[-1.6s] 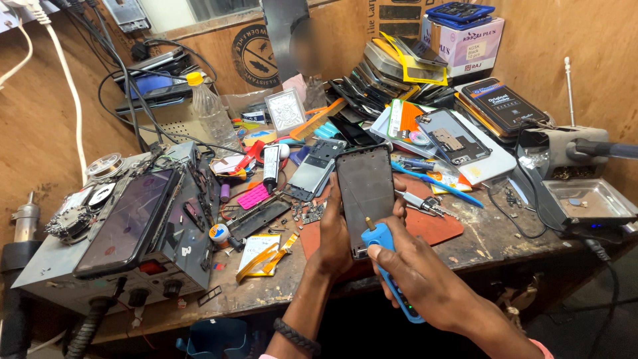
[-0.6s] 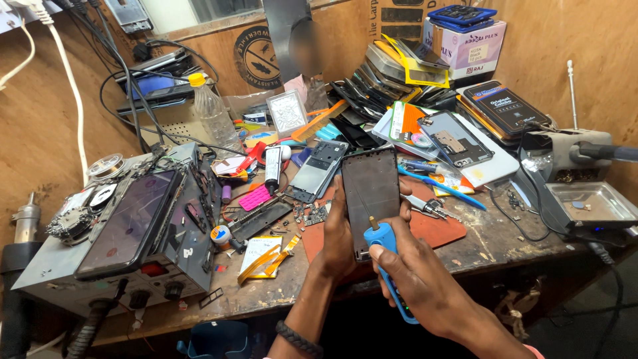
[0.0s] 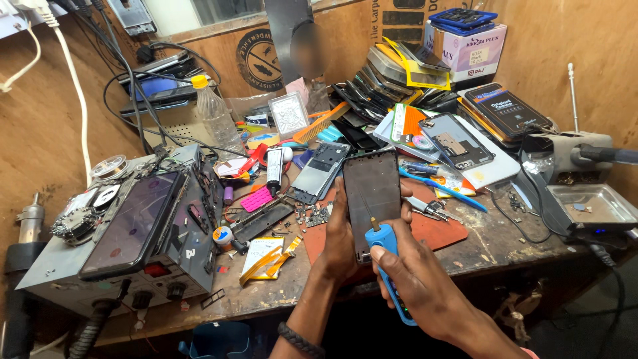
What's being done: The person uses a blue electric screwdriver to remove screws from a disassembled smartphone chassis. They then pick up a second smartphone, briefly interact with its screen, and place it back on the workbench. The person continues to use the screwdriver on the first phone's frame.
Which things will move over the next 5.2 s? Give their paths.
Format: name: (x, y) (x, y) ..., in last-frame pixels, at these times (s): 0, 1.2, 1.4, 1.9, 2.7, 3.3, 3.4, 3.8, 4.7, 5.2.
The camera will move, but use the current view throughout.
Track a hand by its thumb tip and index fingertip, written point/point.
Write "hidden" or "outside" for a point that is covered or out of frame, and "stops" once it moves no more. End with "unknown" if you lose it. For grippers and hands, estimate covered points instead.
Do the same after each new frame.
gray smartphone chassis: (374, 202) (374, 202) (373, 202) (372, 203) (375, 205) (374, 204) (374, 205) (355, 203) (363, 221) (366, 222)
blue electric screwdriver: (390, 272) (390, 273) (390, 273) (391, 274) (392, 272) (388, 274) (388, 274) (406, 257) (419, 251) (419, 251)
left hand: (333, 179)/(407, 191) (332, 179)/(405, 190) (332, 178)/(405, 189) (330, 179)/(404, 190) (335, 180)/(405, 194) (335, 180)/(406, 193) (333, 181)/(406, 192) (315, 177)/(379, 173) (151, 250)/(96, 266) (152, 259)/(121, 276)
right hand: (377, 246)/(379, 253) (378, 243)/(373, 245) (379, 243)/(373, 243) (379, 243)/(374, 245) (377, 247)/(376, 247) (377, 246)/(372, 241) (377, 247)/(372, 240) (385, 233)/(385, 228) (384, 240)/(396, 228) (386, 239)/(397, 227)

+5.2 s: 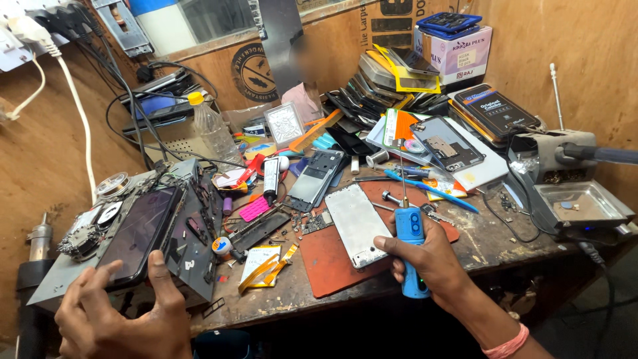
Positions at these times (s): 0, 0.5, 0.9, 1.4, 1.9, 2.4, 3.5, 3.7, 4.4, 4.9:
left hand: (154, 270)/(125, 287) (157, 270)/(106, 289) (139, 284)/(82, 300) (216, 268)/(173, 262) (240, 252)/(207, 231) (186, 233)/(147, 199) (177, 233)/(122, 212) (176, 236)/(125, 218) (100, 213)/(123, 210) (122, 207)/(148, 206)

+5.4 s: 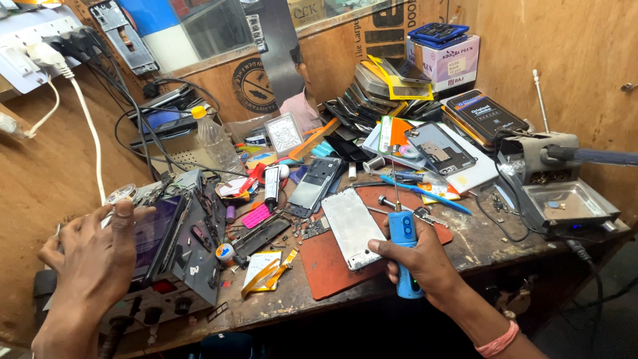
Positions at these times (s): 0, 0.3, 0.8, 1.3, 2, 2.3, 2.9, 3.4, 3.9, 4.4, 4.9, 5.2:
gray smartphone chassis: (355, 229) (353, 228) (348, 223) (339, 214) (342, 218) (342, 219) (340, 218) (340, 219) (348, 221) (342, 221) stops
blue electric screwdriver: (406, 254) (404, 253) (404, 252) (405, 254) (422, 241) (423, 240) (419, 241) (428, 238) (429, 240) (434, 240) stops
left hand: (125, 213)/(150, 216) (106, 207)/(132, 192) (277, 224)/(259, 206) (304, 198)/(354, 196) (311, 194)/(354, 198) (313, 193)/(357, 201) (312, 195)/(357, 203) (311, 193)/(355, 201) (342, 194)/(368, 210) (332, 188)/(363, 210) stops
right hand: (372, 245)/(384, 233) (370, 244)/(383, 233) (371, 247)/(381, 230) (374, 240)/(381, 231) (407, 248)/(422, 233) (408, 246)/(421, 231) (401, 245)/(418, 243) (410, 243)/(419, 219) (415, 248)/(426, 223) (417, 246)/(424, 212) (417, 248)/(426, 220) (417, 249)/(428, 226)

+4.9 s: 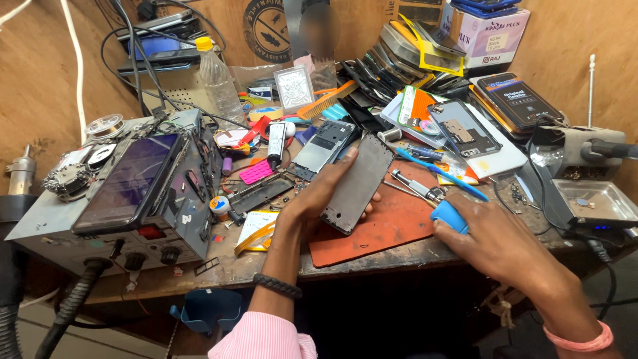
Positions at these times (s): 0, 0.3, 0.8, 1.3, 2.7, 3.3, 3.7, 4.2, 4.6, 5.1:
gray smartphone chassis: (358, 184) (359, 183) (357, 183) (358, 182) (354, 177) (352, 174) (352, 181) (351, 177) (349, 173) (347, 171)
blue electric screwdriver: (453, 219) (453, 219) (451, 224) (449, 226) (447, 224) (444, 225) (444, 226) (443, 228) (441, 230) (439, 233)
left hand: (351, 149)/(375, 175) (352, 148)/(375, 177) (351, 148)/(375, 177) (351, 148)/(374, 174) (351, 144)/(371, 169) (344, 142)/(368, 157) (354, 164)/(364, 180) (352, 165)/(367, 175) (349, 161)/(368, 172) (346, 156)/(367, 167)
right hand: (434, 225)/(446, 198) (433, 226)/(447, 204) (431, 232)/(445, 210) (428, 236)/(440, 215) (427, 232)/(437, 209) (424, 235)/(435, 211) (425, 234)/(435, 212) (422, 239)/(433, 217) (421, 241)/(433, 221) (422, 248)/(429, 224)

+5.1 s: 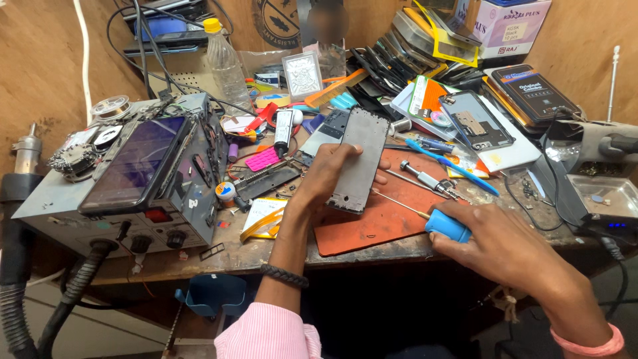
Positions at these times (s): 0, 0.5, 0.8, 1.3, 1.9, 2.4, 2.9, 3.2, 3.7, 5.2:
gray smartphone chassis: (358, 161) (354, 155) (351, 154) (348, 151) (341, 145) (342, 145) (352, 150) (353, 150) (355, 151) (369, 157)
blue electric screwdriver: (451, 227) (448, 230) (446, 232) (447, 232) (443, 234) (440, 234) (439, 238) (436, 239) (433, 241) (425, 243)
left hand: (358, 145)/(378, 158) (350, 142)/(372, 148) (348, 139)/(370, 143) (343, 136)/(367, 139) (333, 131)/(358, 127) (334, 130)/(360, 129) (345, 135)/(372, 136) (346, 135)/(375, 136) (349, 136)/(377, 138) (365, 141)/(395, 145)
right hand: (433, 242)/(441, 218) (430, 244)/(434, 214) (428, 245)/(437, 223) (426, 245)/(436, 225) (423, 247)/(428, 225) (420, 248)/(427, 230) (420, 254)/(417, 221) (417, 255)/(416, 220) (413, 255)/(412, 220) (408, 258)/(409, 225)

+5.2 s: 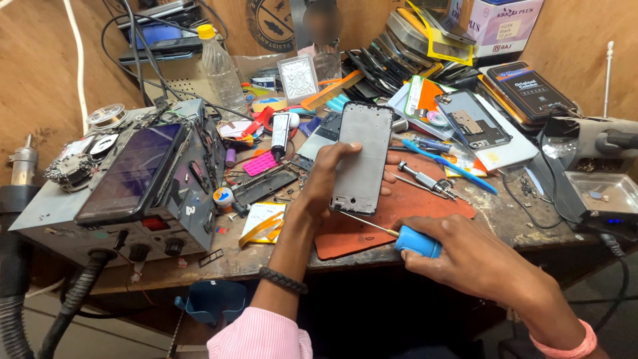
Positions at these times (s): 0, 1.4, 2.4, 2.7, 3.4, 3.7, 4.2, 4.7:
gray smartphone chassis: (362, 159) (339, 146) (333, 142) (339, 143) (344, 145) (338, 143) (335, 141) (351, 183)
blue electric screwdriver: (420, 243) (401, 245) (390, 248) (388, 246) (388, 245) (385, 247) (386, 249) (444, 238)
left hand: (357, 143)/(387, 146) (306, 123)/(359, 117) (290, 121)/(349, 107) (300, 120)/(361, 112) (307, 119)/(371, 116) (300, 119)/(361, 111) (296, 118)/(359, 108) (352, 164)/(359, 171)
right hand: (403, 259)/(404, 225) (379, 255)/(383, 237) (368, 254)/(375, 240) (370, 251)/(375, 239) (371, 250)/(377, 240) (370, 252)/(370, 231) (368, 253)/(369, 232) (434, 204)/(416, 208)

